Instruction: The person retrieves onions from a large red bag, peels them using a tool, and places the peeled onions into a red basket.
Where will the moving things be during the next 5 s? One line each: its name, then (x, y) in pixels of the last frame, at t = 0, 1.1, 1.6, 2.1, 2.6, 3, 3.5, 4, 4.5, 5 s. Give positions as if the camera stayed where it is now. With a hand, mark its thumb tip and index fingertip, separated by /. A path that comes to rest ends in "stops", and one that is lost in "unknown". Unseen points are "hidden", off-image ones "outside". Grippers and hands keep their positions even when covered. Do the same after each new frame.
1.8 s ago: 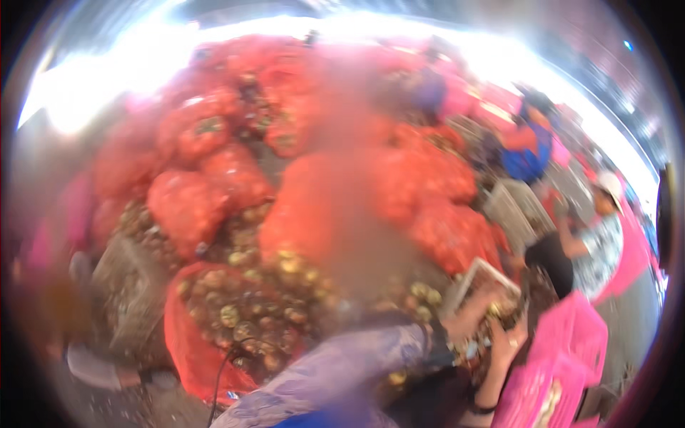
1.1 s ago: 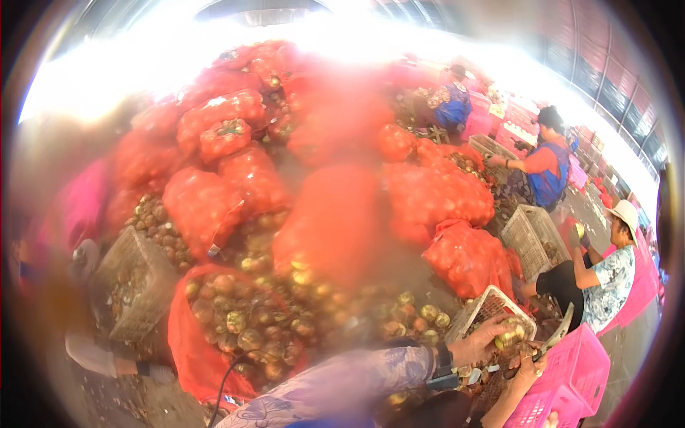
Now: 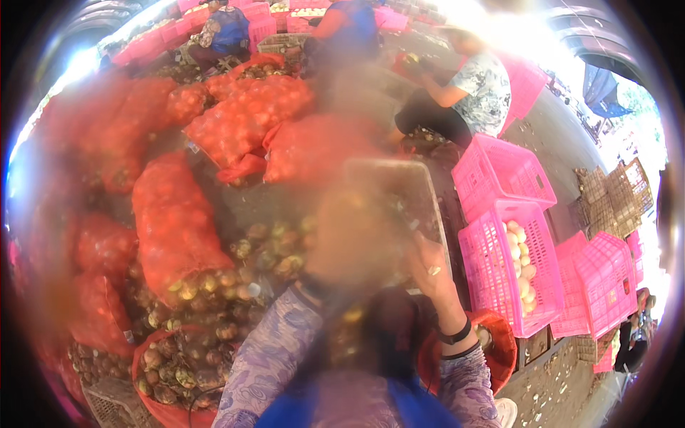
yellow-green onion: (359, 212) (366, 218) (370, 214) (373, 212) (372, 213) (373, 211) (387, 204) (379, 198) (369, 200) (409, 216)
peeling knife: (405, 219) (408, 225) (412, 229) hidden hidden hidden (435, 189) (429, 202) (434, 194) (451, 198)
left hand: (339, 183)/(374, 180) (345, 186)/(369, 185) (347, 185)/(372, 186) (348, 183)/(372, 182) (359, 183)/(377, 181) (360, 177)/(371, 171) (389, 196)/(390, 182) (383, 189)/(375, 175) (375, 202)/(366, 185) (414, 225)/(404, 193)
right hand: (411, 246)/(405, 232) (418, 257)/(410, 240) (390, 269)/(385, 256) (381, 258)/(377, 253) (374, 268)/(365, 266) (388, 248)/(386, 236) (401, 225)/(411, 212) (396, 228)/(403, 216) (418, 214)/(428, 198) (420, 227)/(431, 202)

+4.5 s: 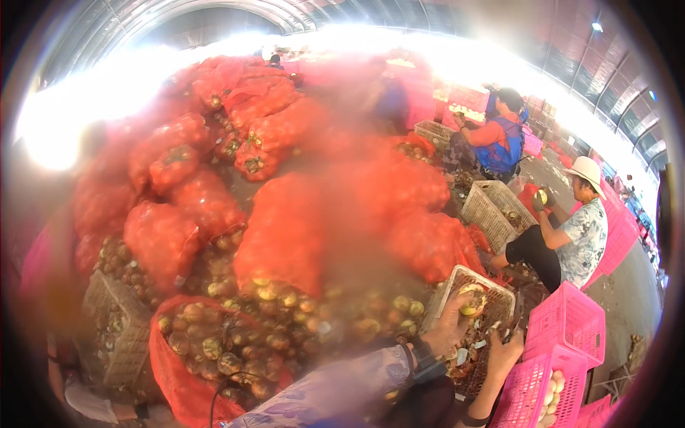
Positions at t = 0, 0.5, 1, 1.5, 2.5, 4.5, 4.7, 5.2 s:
yellow-green onion: (472, 302) (492, 327) (483, 335) (476, 309) (480, 318) (469, 302) (478, 320) (484, 332)
peeling knife: (516, 317) (526, 325) (514, 331) hidden hidden hidden hidden hidden
left hand: (475, 305)/(475, 289) (493, 334)/(496, 308) (485, 348)/(499, 333) (472, 300)/(481, 298) (482, 316)/(484, 316) (479, 318)/(483, 279) (476, 327)/(485, 294) (474, 335)/(485, 313)
right hand: (497, 329)/(510, 319) (494, 339)/(510, 324) (486, 348)/(499, 329) (468, 340)/(479, 327) (474, 337)/(487, 325) (488, 374)/(495, 354) (485, 359)/(497, 337) (486, 350)/(502, 327)

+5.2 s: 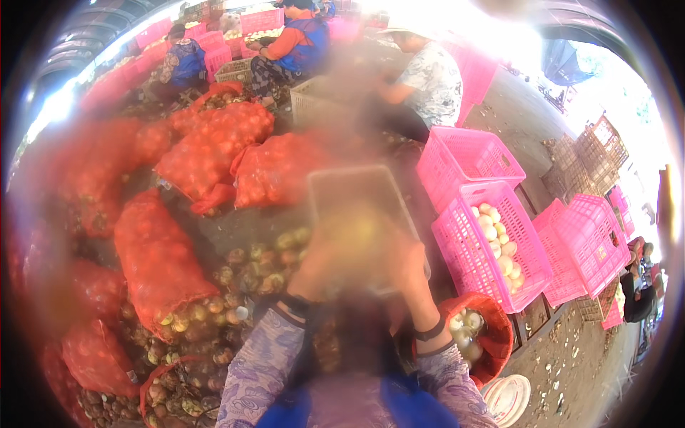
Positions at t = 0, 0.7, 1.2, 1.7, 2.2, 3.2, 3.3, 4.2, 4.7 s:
yellow-green onion: (362, 229) (363, 233) (375, 226) (349, 237) (357, 224) (367, 231) (369, 234) (385, 228) (385, 226)
peeling knife: hidden (403, 205) (415, 206) (427, 208) (439, 210) hidden hidden (417, 208) (417, 217)
left hand: (352, 240)/(350, 209) (354, 250)/(356, 216) (356, 238)/(353, 211) (355, 245)/(363, 216) (349, 220)/(357, 206) (371, 251)/(368, 207) (371, 256)/(369, 211) (373, 243)/(366, 217) (370, 227)/(366, 218)
right hand: (377, 244)/(378, 213) (377, 227)/(374, 217) (377, 222)/(377, 213) (381, 228)/(400, 203) (394, 232)/(395, 232) (369, 237)/(377, 216) (371, 241)/(378, 215) (374, 237)/(388, 218) (375, 225)/(405, 206)

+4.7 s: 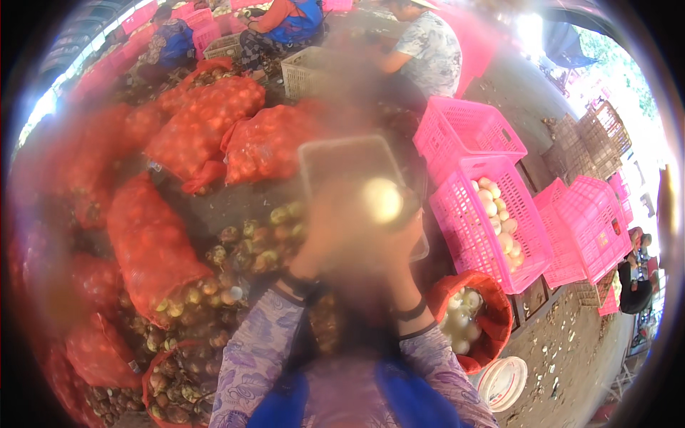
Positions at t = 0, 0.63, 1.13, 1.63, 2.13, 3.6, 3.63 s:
yellow-green onion: (380, 201) (383, 204) (391, 202) (384, 206) (384, 212) (366, 211) (366, 211)
left hand: (364, 202)/(360, 193) (360, 207)/(352, 198) (375, 201)/(373, 172) (374, 211)/(377, 179) (359, 203)/(366, 185) (368, 221)/(371, 180) (367, 221)/(369, 180)
right hand: (369, 201)/(402, 180) (383, 202)/(393, 191) (389, 212)/(385, 201) (379, 206)/(399, 191) (380, 212)/(381, 199) (394, 200)/(395, 198) (392, 201)/(395, 196)

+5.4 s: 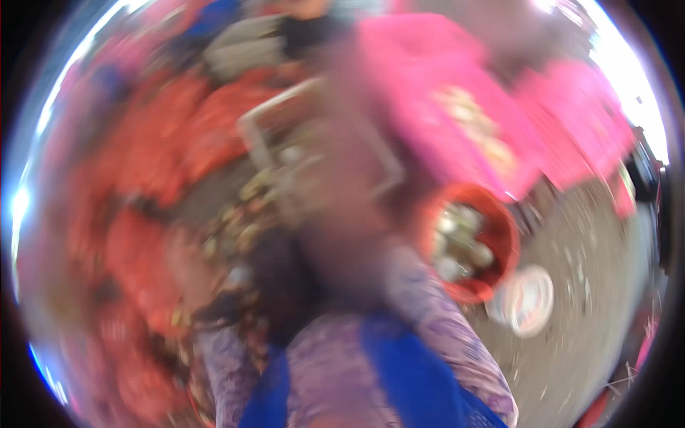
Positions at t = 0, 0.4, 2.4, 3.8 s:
orange-brown onion: hidden hidden (175, 248) (283, 159)
left hand: (189, 228)/(192, 214) (217, 331)/(214, 329) (176, 257)/(172, 245) (267, 148)/(281, 143)
right hand: (362, 173)/(370, 173) (341, 174)/(344, 169) (318, 148)/(318, 147) (271, 155)/(266, 138)

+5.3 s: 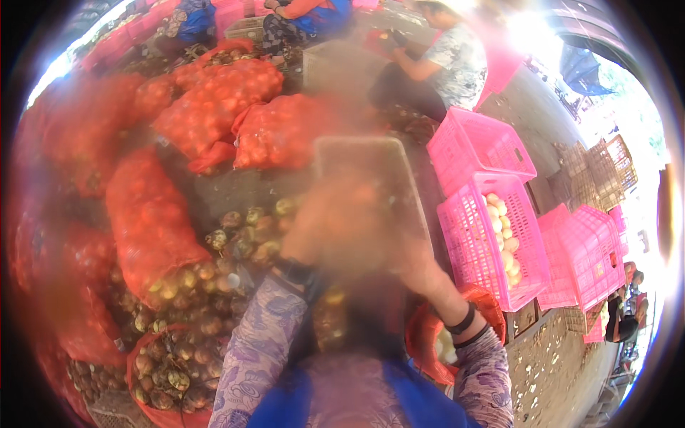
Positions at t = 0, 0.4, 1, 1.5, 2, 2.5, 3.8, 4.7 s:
peeling knife: hidden hidden (380, 233) (410, 217) (441, 200) (471, 182) hidden hidden
orange-brown onion: (355, 197) (368, 198) (363, 208) (369, 207) (362, 201) (394, 196) (359, 185) (373, 198)
left hand: (347, 173)/(362, 170) (359, 174)/(374, 169) (382, 213)/(386, 184) (375, 197)/(381, 184) (346, 173)/(364, 174) (377, 198)/(384, 179) (361, 187)/(365, 168) (379, 204)/(377, 186)
right hand: (394, 251)/(385, 241) (389, 258)/(385, 255) (404, 247)/(393, 252) (381, 222)/(377, 200) (364, 229)/(367, 218) (431, 192)/(426, 192) (385, 215)/(385, 201) (378, 217)/(382, 203)

